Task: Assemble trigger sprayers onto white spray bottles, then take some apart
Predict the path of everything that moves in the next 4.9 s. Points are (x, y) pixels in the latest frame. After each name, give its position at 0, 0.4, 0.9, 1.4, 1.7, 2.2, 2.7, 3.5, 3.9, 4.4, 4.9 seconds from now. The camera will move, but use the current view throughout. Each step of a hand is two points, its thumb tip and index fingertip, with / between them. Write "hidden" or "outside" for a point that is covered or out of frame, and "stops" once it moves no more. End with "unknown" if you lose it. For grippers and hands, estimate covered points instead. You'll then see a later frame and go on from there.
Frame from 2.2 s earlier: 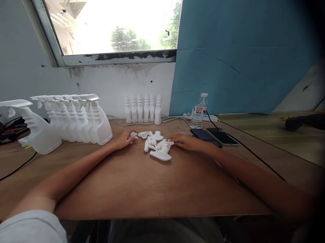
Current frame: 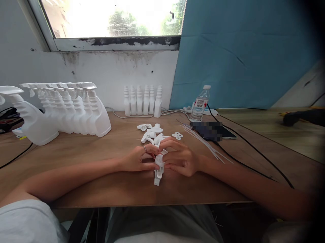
thin translucent dip tube: hidden hidden hidden hidden hidden hidden (187, 120) (180, 117) (177, 117) (178, 116) (169, 115)
left hand: (158, 170)/(159, 155) (158, 167)/(156, 166) (159, 167)/(157, 163) (155, 165)/(152, 154) (157, 167)/(158, 154) (157, 167)/(159, 154) (157, 167)/(159, 153) (157, 167)/(161, 152) (157, 167)/(161, 152) (159, 167)/(159, 156) (158, 165)/(159, 154)
right hand: (167, 166)/(165, 164) (164, 165)/(163, 164) (163, 164)/(162, 163) (162, 167)/(155, 160) (178, 127)/(178, 129) (198, 137)/(201, 138) (186, 118)/(190, 116) (171, 139)/(170, 139) (164, 147)/(164, 148) (163, 149)/(163, 155) (161, 150)/(159, 154)

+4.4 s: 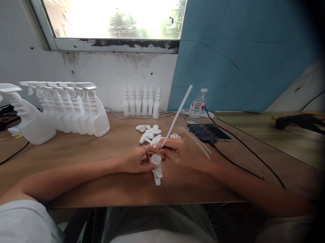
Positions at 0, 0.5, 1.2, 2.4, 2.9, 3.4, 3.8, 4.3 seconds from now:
white trigger sprayer head: (157, 170) (157, 168) (157, 169) (168, 152) (245, 120) (252, 119) (246, 122) (255, 121)
white plastic spray bottle: (126, 103) (126, 103) (126, 103) (124, 97) (146, 112) (130, 124) (128, 120) (139, 106)
thin translucent dip tube: (176, 117) (167, 116) (175, 121) (171, 96) (190, 102) (200, 97) (194, 106) (197, 105)
left hand: (157, 167)/(157, 156) (155, 165)/(157, 154) (145, 147)/(155, 134) (126, 105)/(121, 102) (133, 114)/(135, 108) (140, 131)/(136, 119) (130, 126)/(129, 122) (127, 113)/(131, 103)
right hand: (161, 149)/(161, 155) (158, 150)/(157, 154) (160, 154)/(159, 156) (166, 141)/(166, 128) (230, 82)/(218, 88) (245, 86)/(234, 90) (229, 110)/(213, 107) (236, 109)/(221, 106)

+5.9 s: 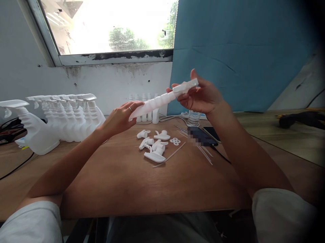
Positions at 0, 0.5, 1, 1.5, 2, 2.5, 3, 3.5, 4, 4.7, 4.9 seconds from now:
white trigger sprayer head: (186, 86) (191, 54) (158, 100) (147, 108) (145, 107) (148, 106) (148, 107) (148, 108) (148, 111) stops
white plastic spray bottle: (148, 107) (162, 124) (157, 150) (152, 152) (150, 153) (150, 153) (150, 153) (149, 161) (146, 162) stops
left hand: (133, 118)/(143, 104) (152, 142)/(155, 114) (150, 168)/(155, 143) (129, 91)/(140, 86) (148, 109)/(151, 101) (151, 109)/(154, 102) (148, 104)/(156, 100) (148, 103)/(155, 100) (148, 107)/(157, 103) (151, 108)/(157, 104) (151, 110)/(155, 105)
right hand: (187, 71)/(175, 90) (186, 75)/(181, 77) (159, 113)/(160, 104) (148, 122)/(150, 111) (195, 91)/(200, 101) (197, 115)/(210, 121) (167, 114)/(159, 114) (148, 120)/(141, 124) (148, 128)/(142, 128) (147, 123)/(144, 136) (151, 122)/(144, 136)

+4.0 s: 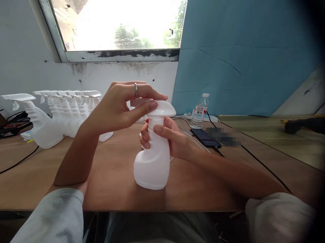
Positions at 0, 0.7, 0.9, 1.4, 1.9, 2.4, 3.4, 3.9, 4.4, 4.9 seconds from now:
white trigger sprayer head: (157, 109) (157, 110) (157, 110) (157, 111) (159, 111) (165, 109) (30, 98) (26, 100) (31, 101) (31, 101)
white plastic spray bottle: (153, 160) (154, 161) (153, 161) (154, 161) (155, 164) (158, 163) (52, 132) stops
left hand: (157, 105)/(166, 102) (160, 106)/(166, 103) (161, 108)/(164, 104) (162, 109)/(164, 105) (162, 110)/(169, 105) (138, 123)/(134, 130) (53, 135)/(43, 135) (51, 132)/(44, 132) (69, 131)/(65, 127) (163, 149)/(165, 141)
right hand: (156, 126)/(150, 126) (156, 121)/(151, 134) (159, 120)/(151, 134) (160, 125)/(149, 132) (160, 126)/(150, 133) (149, 134)/(146, 132) (180, 121)/(173, 111) (178, 125)/(174, 120) (180, 140)/(179, 142) (179, 144)/(179, 146)

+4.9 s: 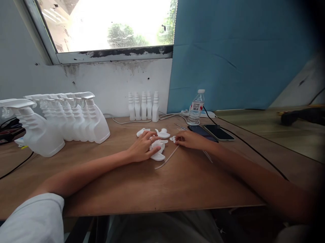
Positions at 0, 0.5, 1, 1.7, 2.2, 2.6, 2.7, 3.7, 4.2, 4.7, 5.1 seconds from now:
left hand: (159, 148)/(162, 140) (158, 159)/(158, 149) (153, 157)/(155, 153) (157, 161)/(155, 148) (157, 161)/(156, 155) (157, 161)/(156, 156) (157, 161)/(156, 156) (156, 161)/(151, 152) (156, 160)/(158, 154) stops
right hand: (176, 142)/(177, 144) (174, 143)/(173, 144) (174, 141)/(176, 145) (167, 149)/(162, 148) (164, 157)/(160, 156) (161, 158)/(158, 157) (161, 158)/(159, 158) (161, 164)/(152, 154) (183, 130)/(181, 133) (185, 131)/(182, 131) (186, 134)/(183, 131)

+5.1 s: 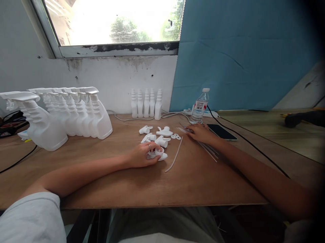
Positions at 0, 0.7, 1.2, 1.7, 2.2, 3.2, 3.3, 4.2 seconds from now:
thin translucent dip tube: hidden (198, 141) (196, 138) (185, 123) (171, 126) (198, 121) (199, 122) (179, 119)
right hand: (188, 132)/(186, 130) (190, 133)/(188, 133) (190, 130)/(191, 131) (184, 120)/(187, 118) (166, 143)/(163, 141) (175, 134)/(175, 134) (175, 135)/(175, 135) (165, 145)/(165, 150)

